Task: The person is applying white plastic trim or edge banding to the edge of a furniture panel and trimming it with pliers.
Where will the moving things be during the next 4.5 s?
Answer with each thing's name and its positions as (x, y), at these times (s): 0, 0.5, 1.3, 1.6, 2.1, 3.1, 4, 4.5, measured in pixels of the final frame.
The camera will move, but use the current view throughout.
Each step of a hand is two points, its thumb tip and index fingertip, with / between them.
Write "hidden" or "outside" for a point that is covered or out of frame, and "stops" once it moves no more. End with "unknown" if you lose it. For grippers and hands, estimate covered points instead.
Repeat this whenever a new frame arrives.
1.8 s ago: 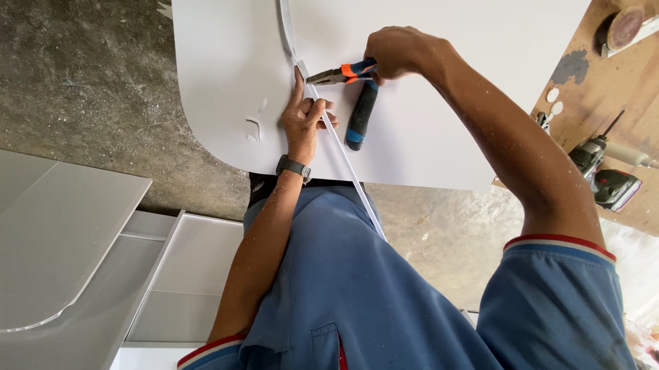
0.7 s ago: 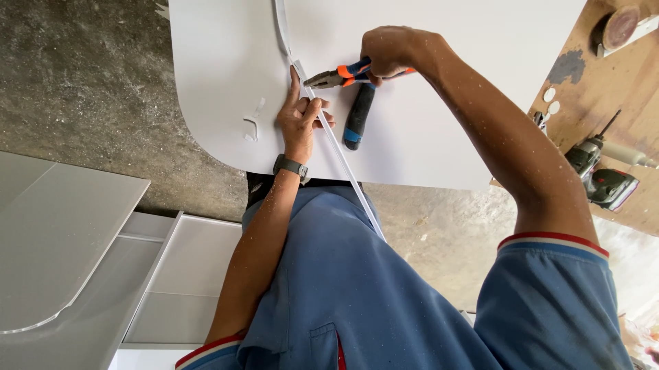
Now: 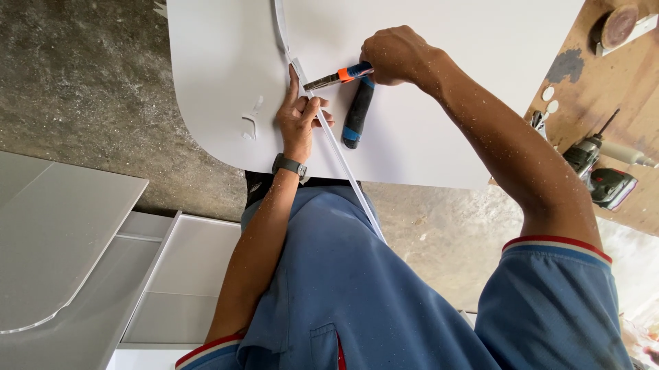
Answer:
orange and blue pliers: (348, 74) (347, 72) (349, 81) (347, 81) (349, 85) (380, 49) (332, 58) (336, 56)
right hand: (384, 78)/(379, 75) (383, 75)/(382, 72) (380, 87)/(375, 86) (379, 87)/(375, 87) (387, 90)/(371, 81) (404, 84)/(397, 67) (372, 62)/(363, 55) (364, 55)/(366, 53)

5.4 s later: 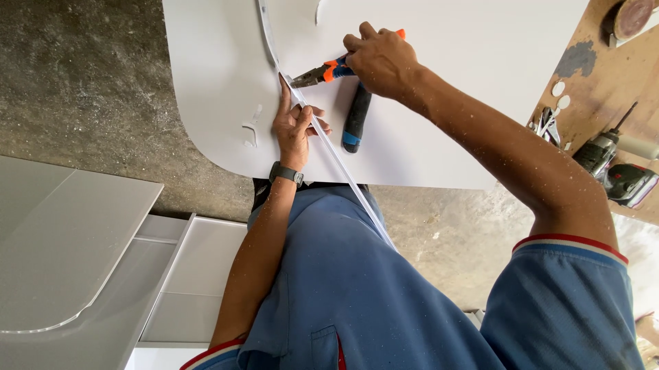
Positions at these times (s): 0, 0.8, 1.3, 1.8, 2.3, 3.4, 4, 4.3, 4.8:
orange and blue pliers: (334, 69) (335, 73) (338, 77) (340, 78) (342, 83) (337, 107) (338, 93) (343, 86) (340, 109)
left hand: (311, 105)/(281, 78) (310, 104)/(281, 78) (311, 104)/(284, 79) (310, 104)/(290, 80) (308, 102)/(290, 78) (307, 102)/(296, 79) (306, 102)/(296, 79) (307, 102)/(299, 78) (313, 101)/(304, 78)
right hand: (364, 74)/(360, 71) (362, 76)/(366, 71) (364, 79)/(367, 75) (369, 81)/(367, 79) (368, 90)/(366, 87) (359, 126)/(357, 124) (372, 108)/(362, 102) (371, 89)/(373, 86) (348, 139)/(358, 134)

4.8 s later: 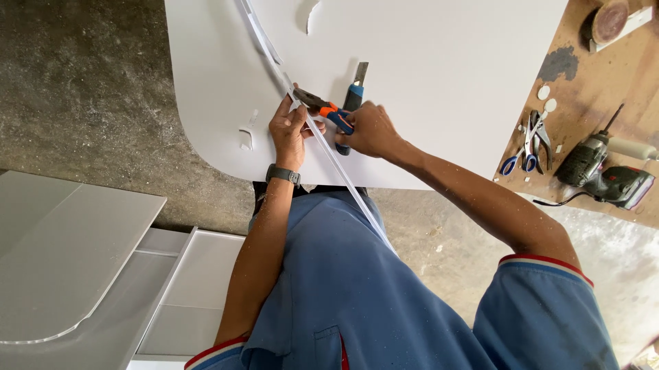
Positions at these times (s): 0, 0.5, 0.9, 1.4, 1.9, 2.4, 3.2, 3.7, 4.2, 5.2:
long white plastic trim strip: (295, 100) (293, 93) (294, 97) (300, 94) (320, 98) (326, 95) (315, 141) (307, 191) (246, 221) (251, 208)
orange and blue pliers: (332, 112) (334, 106) (375, 67) (392, 73) stops
left hand: (304, 104)/(297, 84) (306, 102)/(287, 82) (305, 102)/(291, 81) (311, 101)/(310, 94) (319, 103)/(323, 108) (326, 112)/(326, 117) (248, 50)/(249, 48) (166, 124)/(166, 120) (108, 147)/(108, 143) (124, 131)/(126, 125)
right hand: (339, 141)/(349, 136) (336, 106)/(340, 127) (373, 99)/(387, 92) (339, 154)/(349, 131) (362, 158)/(354, 161) (380, 164)/(366, 171) (414, 202)/(413, 194) (464, 220)/(483, 217) (453, 204)/(468, 204) (455, 194)/(475, 193)

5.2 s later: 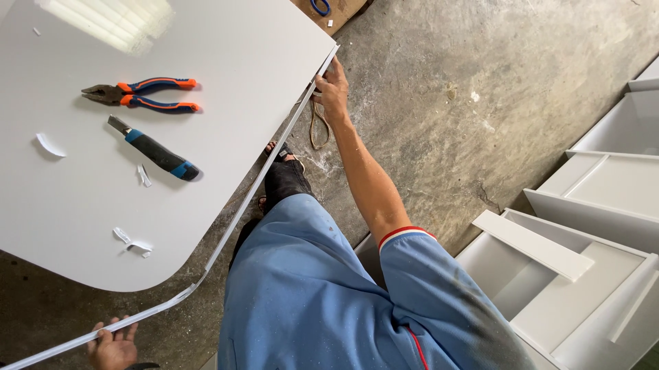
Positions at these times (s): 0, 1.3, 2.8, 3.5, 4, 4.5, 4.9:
long white plastic trim strip: (199, 282) (192, 273) (176, 279) (176, 281) (177, 281) (174, 282) (179, 277)
left hand: (99, 327)/(101, 322) (104, 323)/(100, 316) (81, 301)/(78, 300) (97, 273)/(88, 283) (98, 273)/(89, 278) (100, 270)/(93, 275) (105, 266)/(88, 272)
right hand: (318, 77)/(333, 51) (302, 79)/(331, 52) (221, 212)/(221, 215) (213, 225)/(214, 209) (198, 247)/(200, 241) (194, 245)/(195, 242) (195, 239)/(193, 244)

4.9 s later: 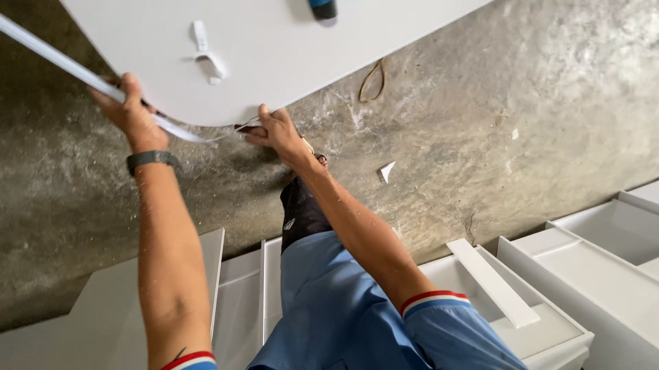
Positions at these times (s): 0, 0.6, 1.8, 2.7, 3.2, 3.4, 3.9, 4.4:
long white plastic trim strip: (214, 140) (218, 139) (212, 133) (221, 123) (219, 129) (222, 135) (214, 120) (207, 134)
left hand: (132, 72)/(101, 70) (127, 72)/(103, 75) (120, 67)/(92, 67) (111, 67)/(93, 62) (102, 83)/(85, 83) (99, 114)/(93, 115) (94, 85)/(88, 86) (109, 97)/(104, 100)
right hand: (263, 104)/(250, 111) (300, 110)/(289, 101) (335, 96)/(318, 83) (255, 114)/(245, 76) (254, 112)/(248, 82) (268, 116)/(267, 105) (252, 117)/(246, 110) (247, 110)/(252, 99)

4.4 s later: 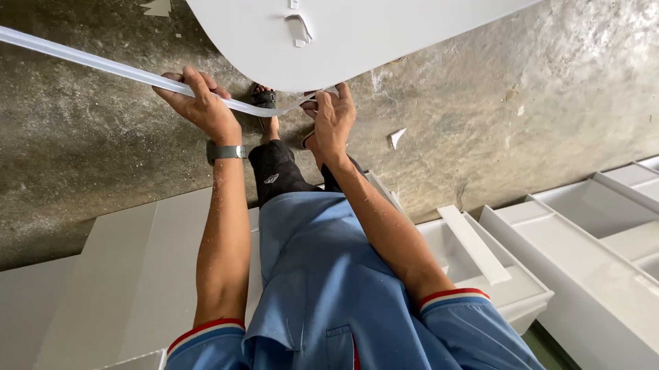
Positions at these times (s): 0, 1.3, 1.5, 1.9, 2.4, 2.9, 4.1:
left hand: (187, 67)/(176, 67) (212, 41)/(174, 30) (216, 44)/(180, 34) (218, 45)/(187, 39) (218, 47)/(175, 36) (221, 45)/(169, 32) (223, 44)/(176, 28)
right hand: (321, 90)/(325, 77) (317, 97)/(318, 81) (321, 96)/(323, 79) (328, 91)/(339, 73) stops

